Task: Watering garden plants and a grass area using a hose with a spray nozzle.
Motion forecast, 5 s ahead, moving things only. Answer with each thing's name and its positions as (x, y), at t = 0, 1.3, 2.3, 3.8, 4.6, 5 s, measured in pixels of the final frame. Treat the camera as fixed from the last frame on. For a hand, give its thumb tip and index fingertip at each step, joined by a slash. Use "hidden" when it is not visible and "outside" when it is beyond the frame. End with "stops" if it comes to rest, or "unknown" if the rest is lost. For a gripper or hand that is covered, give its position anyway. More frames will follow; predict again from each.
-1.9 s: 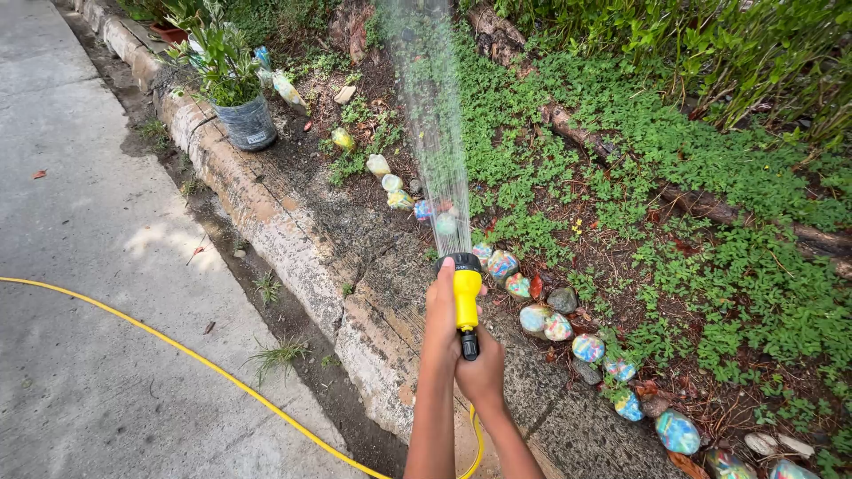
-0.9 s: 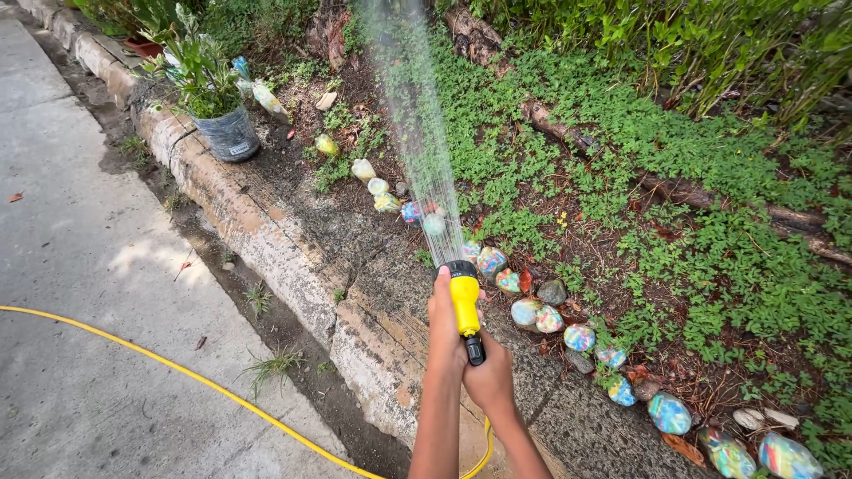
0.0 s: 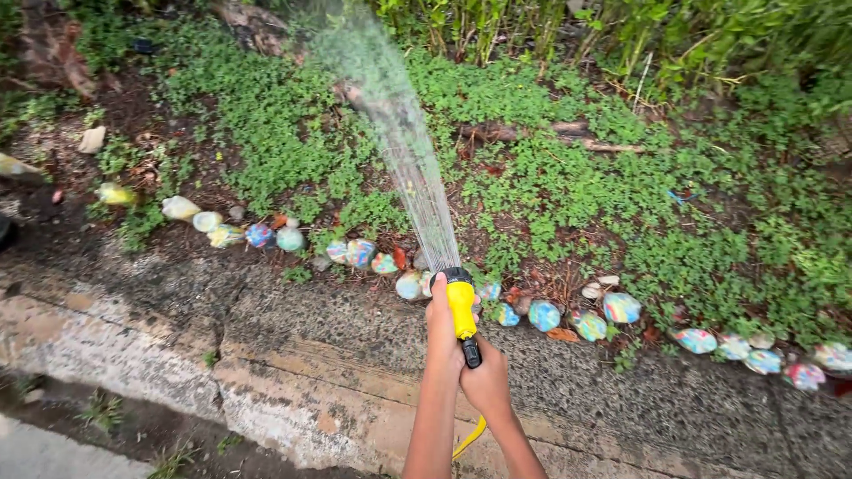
yellow and black spray nozzle with hose: (462, 309) (455, 259) (461, 270) (513, 260) (502, 271) (496, 282)
left hand: (437, 276)/(466, 287) (441, 221)/(462, 240) (447, 231)/(466, 253) (499, 217)/(519, 237) (491, 229)/(509, 251) (485, 237)/(502, 260)
right hand: (463, 350)/(463, 340) (443, 296)/(448, 295) (450, 302)/(456, 296) (492, 296)/(495, 303) (481, 304)/(481, 310) (475, 319)/(477, 322)

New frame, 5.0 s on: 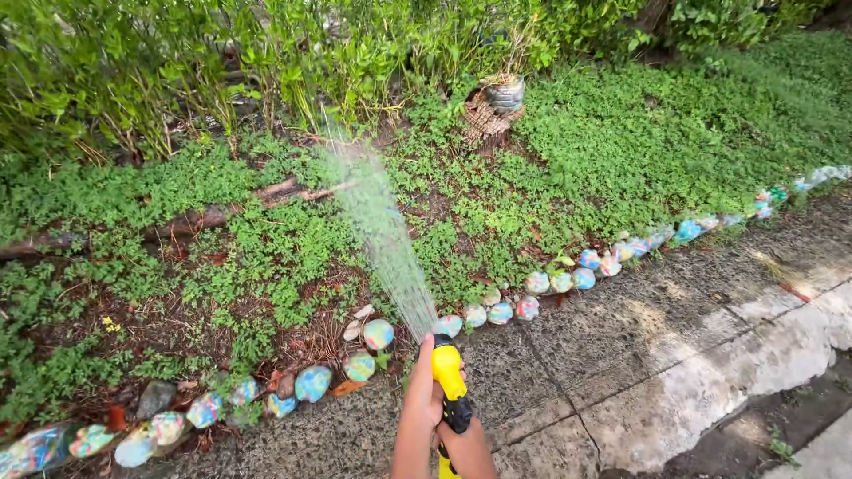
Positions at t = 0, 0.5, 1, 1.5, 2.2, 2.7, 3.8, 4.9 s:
yellow and black spray nozzle with hose: (450, 375) (442, 382) (457, 376) (437, 364) (451, 353) (488, 337) (530, 306) (540, 289)
left hand: (425, 337)/(451, 352) (414, 344)/(441, 354) (428, 338)/(456, 348) (407, 327)/(433, 335) (425, 313)/(452, 327) (466, 294)/(492, 313) (500, 274)/(532, 280) (509, 256)/(542, 260)
right hand: (441, 424)/(443, 425) (437, 430)/(442, 433) (450, 427)/(456, 426) (429, 414)/(433, 418) (437, 399)/(443, 403) (473, 380)/(477, 387) (509, 355)/(511, 352) (519, 340)/(518, 337)

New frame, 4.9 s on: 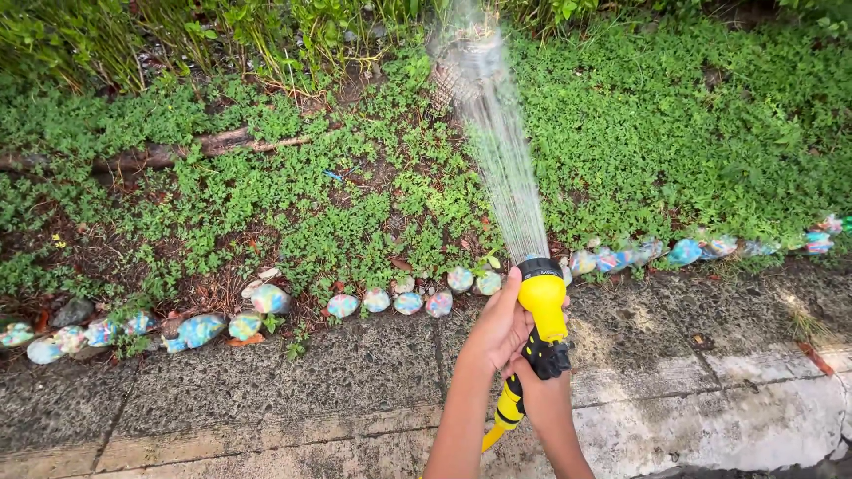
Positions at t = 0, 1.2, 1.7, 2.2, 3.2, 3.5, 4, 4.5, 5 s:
yellow and black spray nozzle with hose: (546, 310) (551, 308) (551, 306) (546, 304) (535, 244) (536, 245) (531, 238) stops
left hand: (512, 268)/(553, 278) (521, 264)/(561, 276) (521, 261)/(559, 274) (517, 261)/(555, 274) (524, 197)/(542, 216) (523, 199)/(543, 218) (511, 192)/(537, 210) stops
right hand: (515, 360)/(514, 357) (518, 358)/(518, 354) (519, 352)/(519, 350) (516, 352)/(517, 348) (505, 283)/(505, 286) stops

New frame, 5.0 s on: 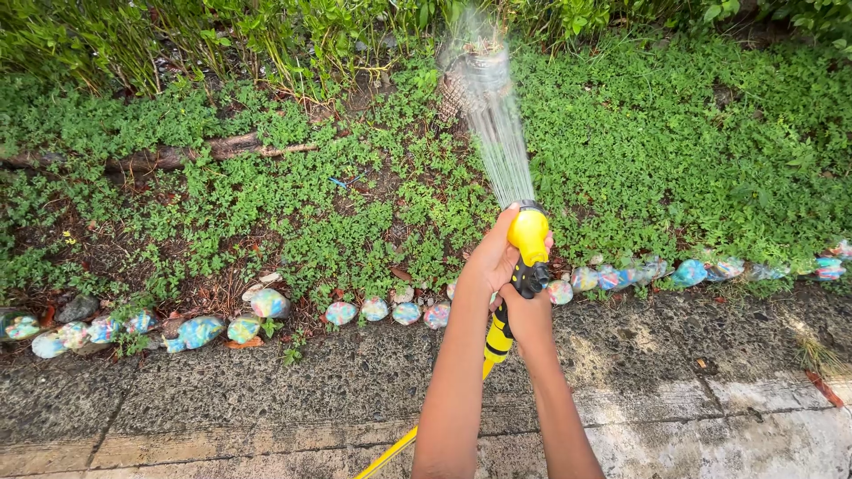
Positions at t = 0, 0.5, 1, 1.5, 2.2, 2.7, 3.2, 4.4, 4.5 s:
yellow and black spray nozzle with hose: (531, 246) (534, 245) (535, 258) (518, 283) (420, 289) (390, 308) (390, 306) (385, 315) (389, 315)
left hand: (514, 204)/(540, 221) (519, 204)/(541, 220) (522, 217)/(543, 235) (500, 245)/(520, 256) (383, 258)/(417, 259) (347, 284)/(383, 280) (340, 281)/(378, 276) (344, 284)/(382, 282) (350, 284)/(389, 281)
right hand: (501, 288)/(501, 290) (503, 288)/(501, 290) (505, 297)/(503, 300) (499, 322)/(498, 323) (433, 328)/(421, 329) (429, 327)/(410, 346) (439, 335)/(420, 363) (411, 389)/(403, 357) (412, 389)/(403, 359)

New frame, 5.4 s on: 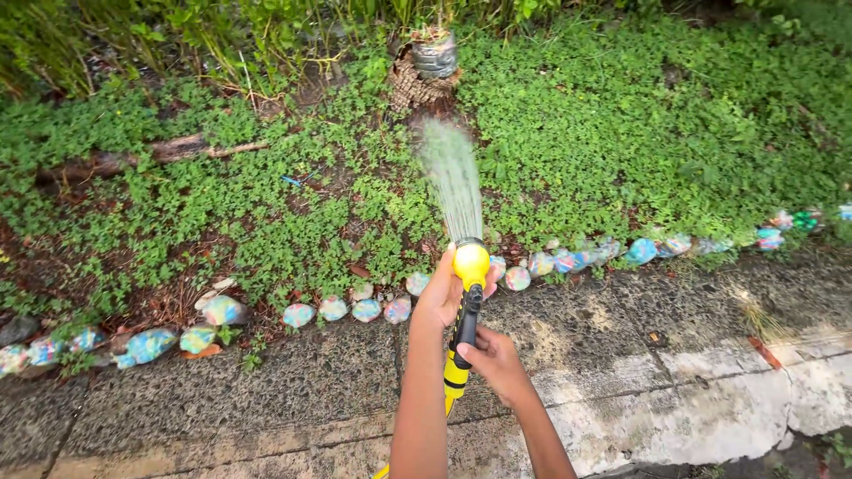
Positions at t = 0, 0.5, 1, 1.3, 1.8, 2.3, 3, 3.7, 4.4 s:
yellow and black spray nozzle with hose: (471, 281) (469, 278) (459, 265) (463, 262) (466, 272) (465, 279) (458, 271) (465, 280) (453, 274)
left hand: (447, 243)/(482, 254) (448, 240)/(478, 248) (431, 229)/(466, 234) (435, 223)/(469, 229) (441, 236)/(472, 244) (437, 243)/(470, 248) (429, 236)/(464, 242) (437, 242)/(471, 248) (427, 235)/(464, 243)
right hand: (461, 347)/(457, 332) (450, 345)/(449, 327) (450, 331)/(445, 313) (455, 328)/(452, 305) (456, 338)/(453, 318) (457, 346)/(453, 325) (459, 339)/(451, 324) (452, 353)/(449, 325) (448, 343)/(442, 320)

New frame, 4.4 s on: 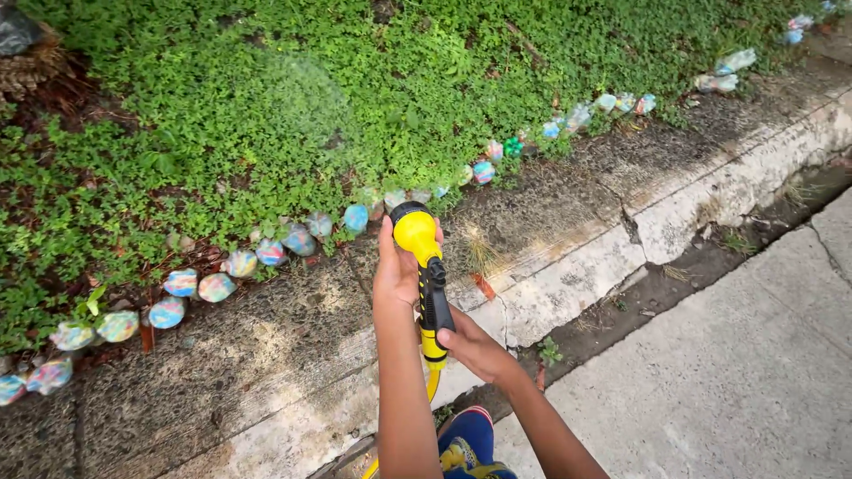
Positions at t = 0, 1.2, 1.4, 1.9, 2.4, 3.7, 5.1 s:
yellow and black spray nozzle with hose: (425, 254) (500, 219) (494, 217) (475, 231) (427, 270) (370, 312) (359, 287)
left hand: (383, 216)/(427, 215) (461, 182)/(497, 183) (454, 183)/(490, 185) (436, 201)/(469, 200) (389, 252)/(419, 247) (324, 312)/(354, 287) (318, 272)/(351, 256)
right hand: (441, 334)/(424, 306) (512, 287)/(491, 270) (512, 286)/(488, 269) (492, 292)/(471, 280) (455, 317)/(440, 313) (417, 343)/(404, 331) (388, 334)/(378, 314)

